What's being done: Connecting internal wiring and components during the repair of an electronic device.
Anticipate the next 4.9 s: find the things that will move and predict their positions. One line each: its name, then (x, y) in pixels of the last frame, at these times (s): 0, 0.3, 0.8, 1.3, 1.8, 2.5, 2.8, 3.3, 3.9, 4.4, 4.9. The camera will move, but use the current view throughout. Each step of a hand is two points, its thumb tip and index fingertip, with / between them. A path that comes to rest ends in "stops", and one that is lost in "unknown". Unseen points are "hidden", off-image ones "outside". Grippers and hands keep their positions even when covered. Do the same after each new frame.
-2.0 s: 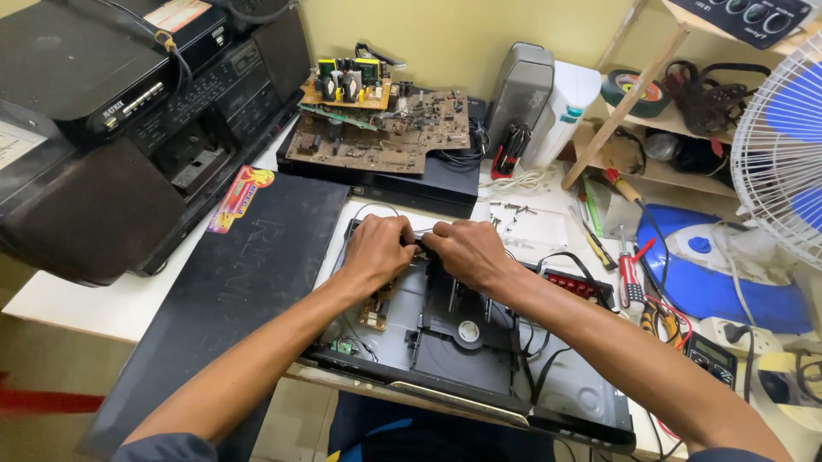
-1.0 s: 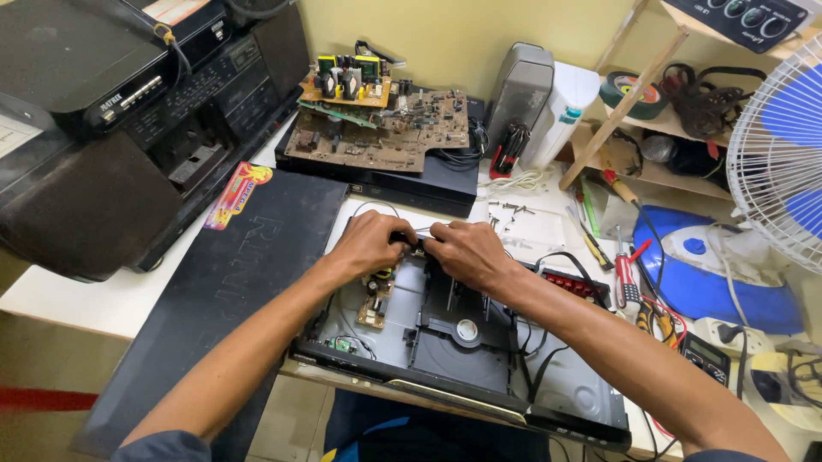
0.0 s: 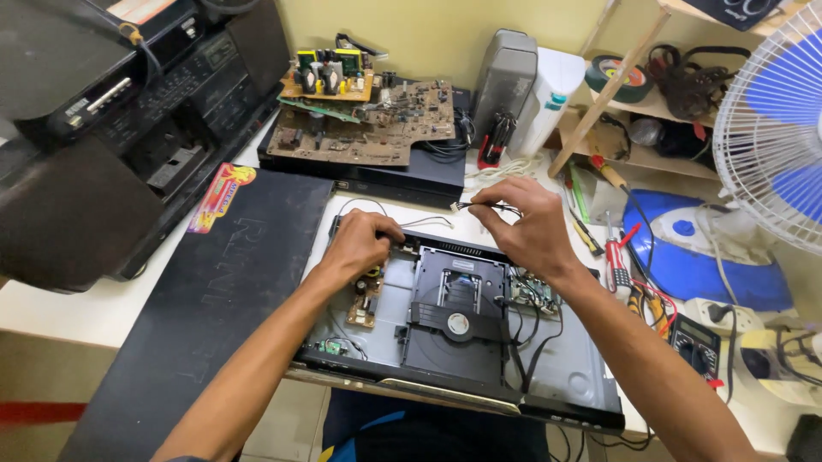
open DVD player chassis: (456, 320) (456, 320) (456, 320) (459, 326) (475, 328) (489, 333) (489, 326) stops
black wire bundle with white connector: (491, 207) (546, 252) (583, 265) (595, 298) (624, 273) (635, 257) (634, 256) (631, 238) (527, 241) (491, 234) (481, 215)
flat black ribbon cable: (534, 359) (534, 359) (534, 359) (534, 359) (534, 359) (534, 359) (534, 359) (534, 359) (534, 359) (534, 359) (570, 312)
left hand: (383, 242)/(402, 244) (384, 245)/(406, 245) (400, 271)/(396, 249) (400, 265)/(404, 245) (398, 286)/(405, 257) (515, 317)/(526, 285) (535, 303)/(541, 295) (541, 272)/(559, 244) (545, 263)/(536, 243) (513, 248)/(524, 229) (504, 234)/(512, 210)
right hand: (474, 207)/(473, 204) (539, 274)/(538, 278) (594, 335)/(585, 331) (586, 391)/(599, 354) (633, 321)/(647, 298) (646, 294)/(650, 271) (645, 294)/(652, 271) (652, 278)/(660, 255) (573, 253)/(581, 208) (546, 280)/(545, 266) (578, 292)/(578, 276)

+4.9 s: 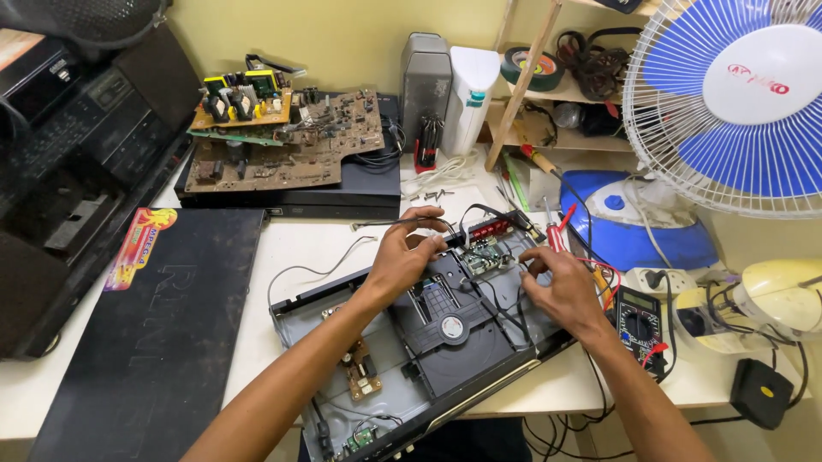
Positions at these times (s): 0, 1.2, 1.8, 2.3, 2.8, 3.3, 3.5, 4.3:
black wire bundle with white connector: (414, 222) (370, 251) (370, 280) (362, 290) stops
left hand: (438, 238)/(442, 212) (350, 266)/(349, 251) (357, 288)/(365, 276) (335, 290)/(349, 264) (338, 296)/(356, 290) (329, 298)/(354, 292) (336, 297)/(355, 290) (353, 290)/(357, 287)
right hand: (524, 281)/(522, 264) (376, 251)/(378, 251) (373, 279)/(370, 276) (370, 286)/(373, 286) (366, 293)/(371, 289) (368, 295)/(373, 293) (369, 298)/(377, 296) (379, 301)/(378, 297)

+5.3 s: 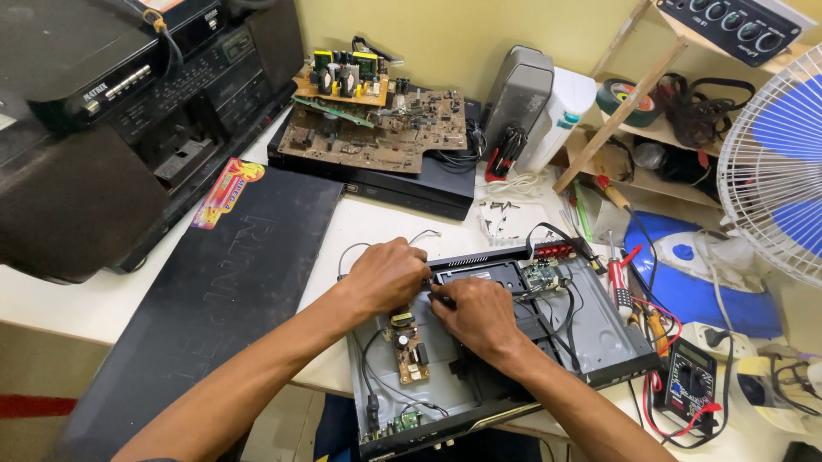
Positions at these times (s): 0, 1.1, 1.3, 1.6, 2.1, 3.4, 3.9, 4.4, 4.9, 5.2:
black wire bundle with white connector: (437, 293) (429, 282) (427, 280) (427, 281) (426, 279) (436, 283) stops
left hand: (418, 275)/(412, 281) (407, 272)/(425, 282) (396, 277)/(419, 278) (393, 276)/(421, 278) (392, 275)/(422, 278) (405, 277)/(418, 279) (413, 279)/(417, 279) stops
right hand: (435, 304)/(440, 298) (433, 292)/(434, 282) (430, 286)/(434, 279) (428, 287)/(433, 280) (434, 289)/(437, 287) (443, 291)/(435, 279) (435, 294)/(436, 288) stops

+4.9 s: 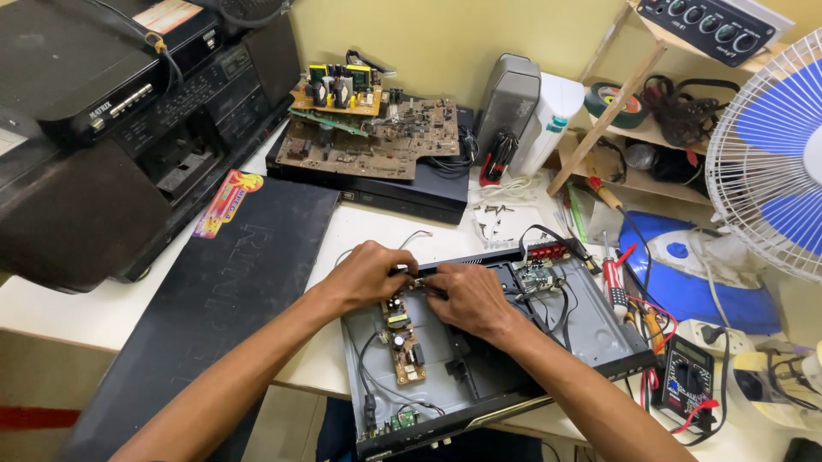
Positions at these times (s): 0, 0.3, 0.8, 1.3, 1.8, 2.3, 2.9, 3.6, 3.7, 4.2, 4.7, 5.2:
black wire bundle with white connector: (426, 286) (429, 286) (427, 288) (436, 271) (443, 267) (429, 265) (424, 266) (415, 260) (411, 257) (415, 262) (413, 274) (411, 274)
left hand: (406, 280)/(414, 276) (408, 283)/(412, 272) (407, 284)/(412, 273) (418, 268)/(429, 254) (427, 278)/(425, 270) (433, 278)/(424, 268) (418, 281)/(416, 252) (413, 272)/(407, 266) (409, 266)/(406, 261) (409, 271)/(408, 262) (399, 293)/(403, 271) (400, 291)/(401, 276)
right hand: (430, 296)/(433, 291) (429, 295)/(431, 292) (428, 296)/(427, 290) (441, 276)/(429, 272) (449, 293)/(421, 258) (431, 269)/(424, 263) (427, 261)/(423, 263) (422, 250)/(418, 259) (420, 247)/(415, 256) (427, 255)/(430, 265) (424, 272)/(435, 278) (432, 263)/(437, 275)

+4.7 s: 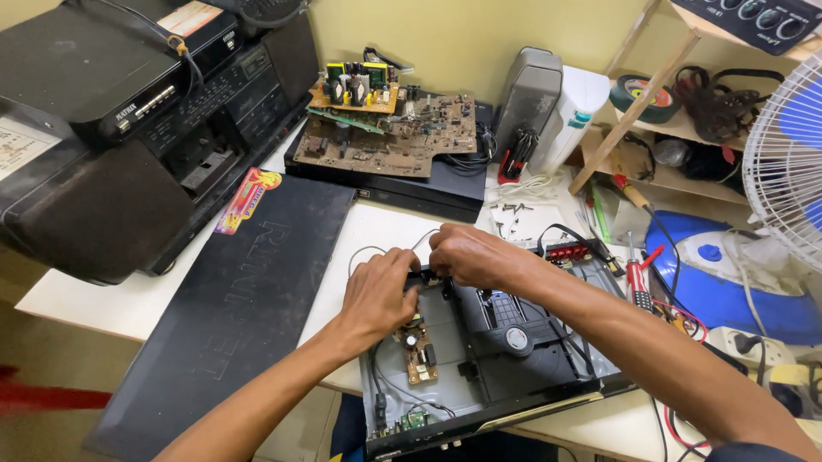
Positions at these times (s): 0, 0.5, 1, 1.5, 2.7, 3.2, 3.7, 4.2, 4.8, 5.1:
black wire bundle with white connector: (426, 272) (425, 272) (420, 270) (422, 270) (422, 270) (421, 270) (422, 269) (424, 269) (463, 255) (475, 260)
left hand: (412, 291)/(417, 269) (414, 290)/(415, 274) (418, 279)/(411, 268) (432, 284)/(418, 267) (432, 286)/(424, 267) (427, 284)/(420, 268) (432, 284)/(423, 267) (430, 285)/(424, 268) (432, 280)/(449, 251) (460, 270)/(469, 254)
right hand: (438, 270)/(449, 277) (446, 262)/(451, 274) (440, 261)/(441, 271) (441, 268)/(443, 275) (440, 268)/(441, 276) (441, 267)/(446, 274) (438, 266)/(442, 273) (444, 271)/(441, 275) (580, 276)/(574, 267) (555, 310)/(548, 290)

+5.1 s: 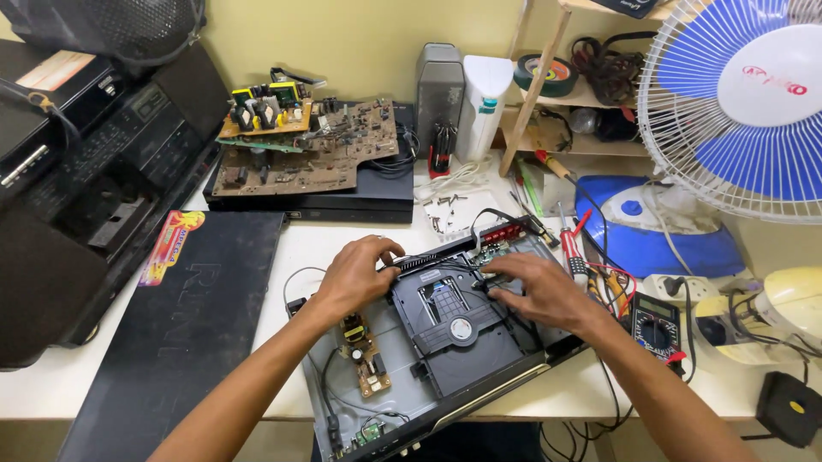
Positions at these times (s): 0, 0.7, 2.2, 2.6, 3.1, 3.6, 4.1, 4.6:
black wire bundle with white connector: (408, 259) (445, 253) (444, 232) (446, 230) (460, 214) stops
flat black ribbon cable: (529, 321) (539, 297) (529, 320) (535, 299) (526, 309) (530, 320) stops
left hand: (395, 273)/(402, 255) (430, 260)/(431, 251) (436, 231)/(440, 216) (430, 228)/(441, 216) (440, 208)/(449, 194) (432, 226)/(436, 187) stops
right hand: (493, 292)/(483, 275) (542, 264)/(542, 256) (502, 276)/(494, 269) (545, 259)/(542, 252) (513, 275)/(511, 267) (501, 274)/(496, 269) (499, 274)/(493, 270) (505, 272)/(493, 268)

